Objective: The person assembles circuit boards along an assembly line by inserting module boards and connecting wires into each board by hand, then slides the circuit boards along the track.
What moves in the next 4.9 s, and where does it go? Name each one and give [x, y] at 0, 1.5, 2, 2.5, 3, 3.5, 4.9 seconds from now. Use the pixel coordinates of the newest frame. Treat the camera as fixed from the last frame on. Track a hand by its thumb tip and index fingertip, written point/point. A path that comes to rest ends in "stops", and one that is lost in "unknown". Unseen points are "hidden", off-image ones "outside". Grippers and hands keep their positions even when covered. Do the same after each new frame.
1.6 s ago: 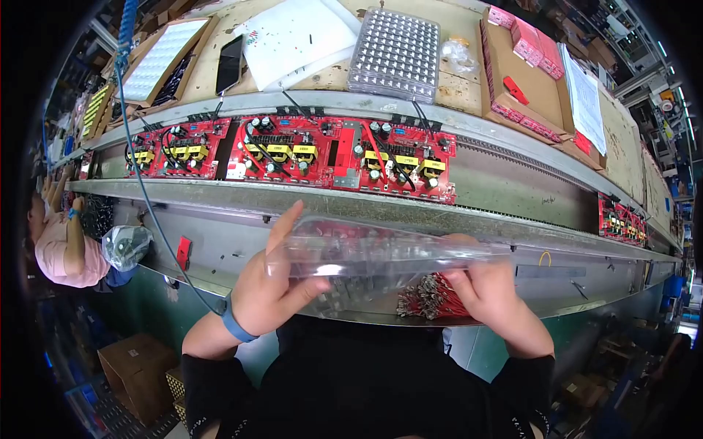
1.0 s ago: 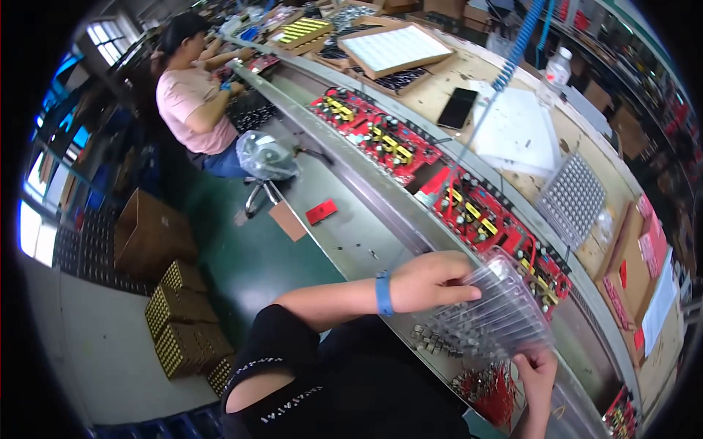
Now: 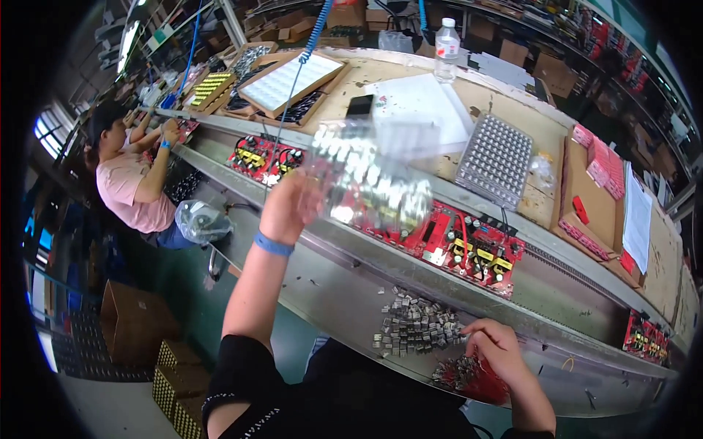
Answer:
clear empty plastic tray: [368, 176] [374, 114] stops
small red module board: [580, 210] [580, 210] [580, 210] [580, 210] [580, 210] [580, 210] [500, 228]
small metal USB connector: hidden hidden [461, 330] [524, 255] [514, 254] [514, 255] hidden
left hand: [300, 174]/[316, 173] [395, 269]/[418, 248] [398, 273]/[420, 245] [399, 275]/[420, 250] [392, 281]/[414, 256] stops
right hand: [474, 334]/[464, 333] [475, 330]/[475, 324] [459, 348]/[466, 341] [523, 265]/[526, 253] [517, 264]/[520, 259] [550, 235]/[549, 231] [508, 236]/[510, 234]

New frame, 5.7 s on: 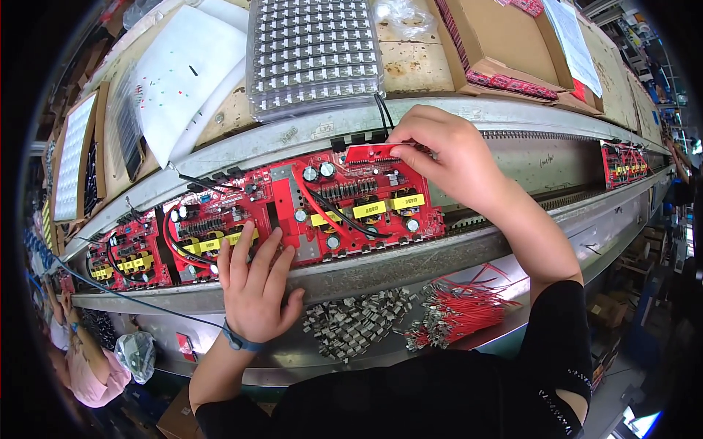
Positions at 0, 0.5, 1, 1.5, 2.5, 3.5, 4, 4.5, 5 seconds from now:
left hand: [290, 290]/[285, 250] [293, 290]/[289, 249] [297, 289]/[291, 248] [315, 299]/[311, 257] [308, 303]/[310, 262] [313, 347]/[309, 312] unknown
right hand: [398, 150]/[400, 143] [392, 162]/[397, 154] [395, 164]/[396, 150] [409, 136]/[405, 133] [405, 138]/[405, 136] [406, 133]/[406, 132] [430, 101]/[432, 99] [433, 95]/[435, 93] [433, 88]/[434, 87]

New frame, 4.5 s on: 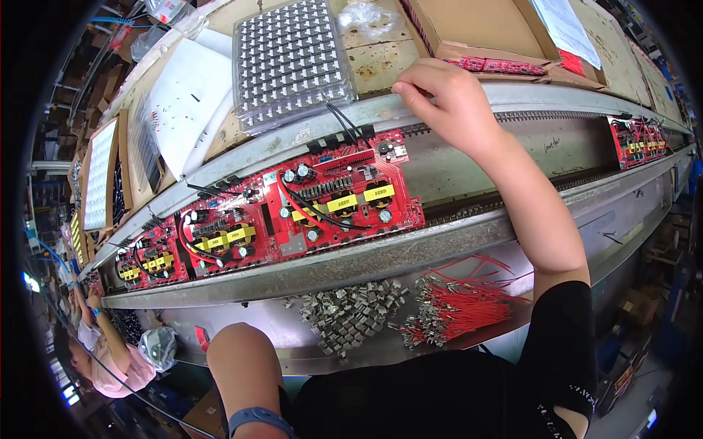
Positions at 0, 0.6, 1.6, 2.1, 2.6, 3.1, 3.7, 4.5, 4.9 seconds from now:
thin red wire with connector: hidden hidden hidden hidden hidden hidden [454, 266] [389, 124] [388, 129]
right hand: [400, 88]/[404, 86] [398, 82]/[403, 80] [412, 66]/[415, 65] [402, 77]/[406, 74] [410, 138]/[411, 136] [469, 313]/[478, 302] [456, 278]/[461, 267] [384, 122]/[389, 117] [379, 127]/[385, 123]

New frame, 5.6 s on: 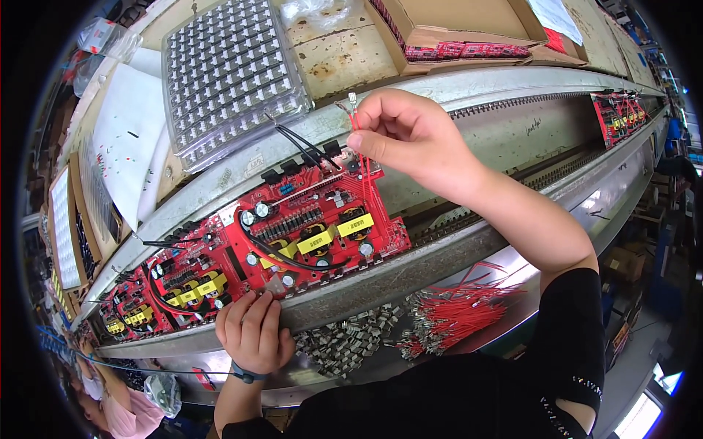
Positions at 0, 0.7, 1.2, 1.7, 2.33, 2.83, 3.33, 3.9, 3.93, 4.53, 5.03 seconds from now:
red circuit board with yellow transformers: [316, 230] [316, 230] [316, 230] [316, 230] [316, 230] [316, 230] [316, 230] [375, 202] [387, 193] [474, 164] [554, 141]
red circuit board with yellow transformers: [191, 282] [191, 282] [191, 282] [191, 282] [191, 282] [191, 282] [197, 284] [256, 255] [264, 253] [302, 229] [304, 232]
thin red wire with connector: [360, 148] [343, 150] [336, 157] [347, 173] [347, 173] [347, 173] [347, 173] [347, 173] [347, 173] hidden hidden
right hand: [348, 145]/[357, 137] [354, 173]/[355, 164] [357, 190]/[363, 181] [372, 137]/[373, 155] [400, 103]/[398, 123] [416, 92]/[414, 112] [413, 92]/[412, 112] [394, 217]/[389, 200] [392, 230]/[384, 208] [444, 202]/[433, 182] [465, 225]/[462, 215]

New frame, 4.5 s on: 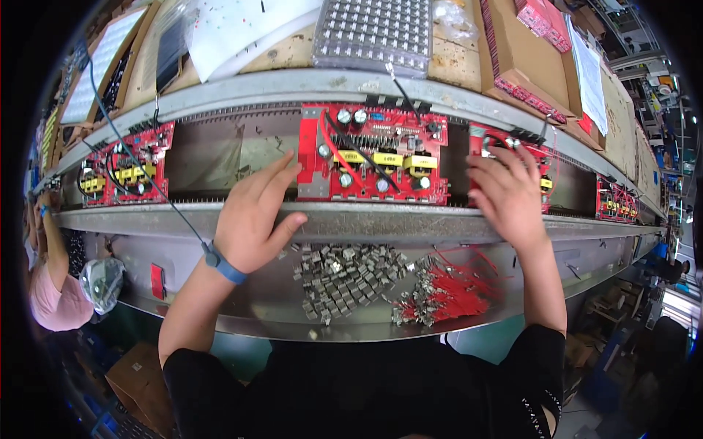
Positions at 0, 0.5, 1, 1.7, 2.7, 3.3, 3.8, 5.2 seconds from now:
red circuit board with yellow transformers: [511, 170] [564, 181] stops
small metal USB connector: hidden hidden [379, 277] [475, 124] [440, 136] stops
left hand: [300, 218]/[298, 164] [305, 208]/[301, 162] [305, 209]/[303, 166] [296, 221]/[299, 180] [291, 223]/[296, 183] stops
right hand: [477, 191]/[476, 173] [491, 209]/[492, 200] [393, 294]/[385, 283] [468, 136]/[466, 120] [437, 152]/[448, 143] [502, 78]/[503, 70] [513, 7]/[537, 3] [537, 36]/[537, 3]

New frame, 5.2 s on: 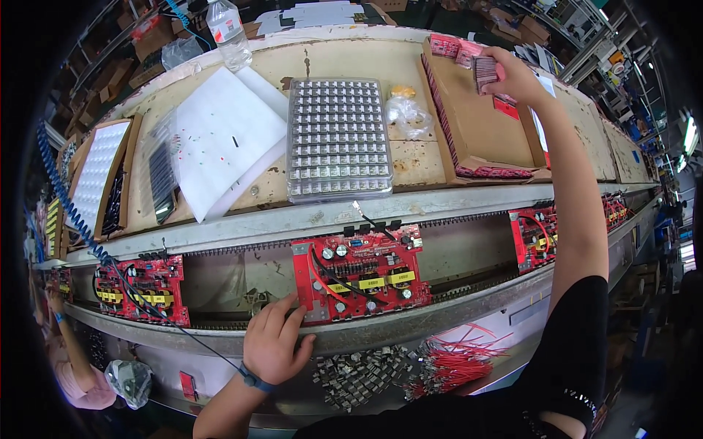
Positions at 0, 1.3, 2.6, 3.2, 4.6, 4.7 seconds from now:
stack of red module boards: [489, 75] [484, 126] [480, 119] [482, 124] [487, 129] [487, 129]
right hand: [487, 94]/[479, 58] [510, 156]/[496, 121] [468, 144]/[486, 97] [473, 148]/[489, 98] [498, 121]/[508, 105] [504, 123]/[515, 107]

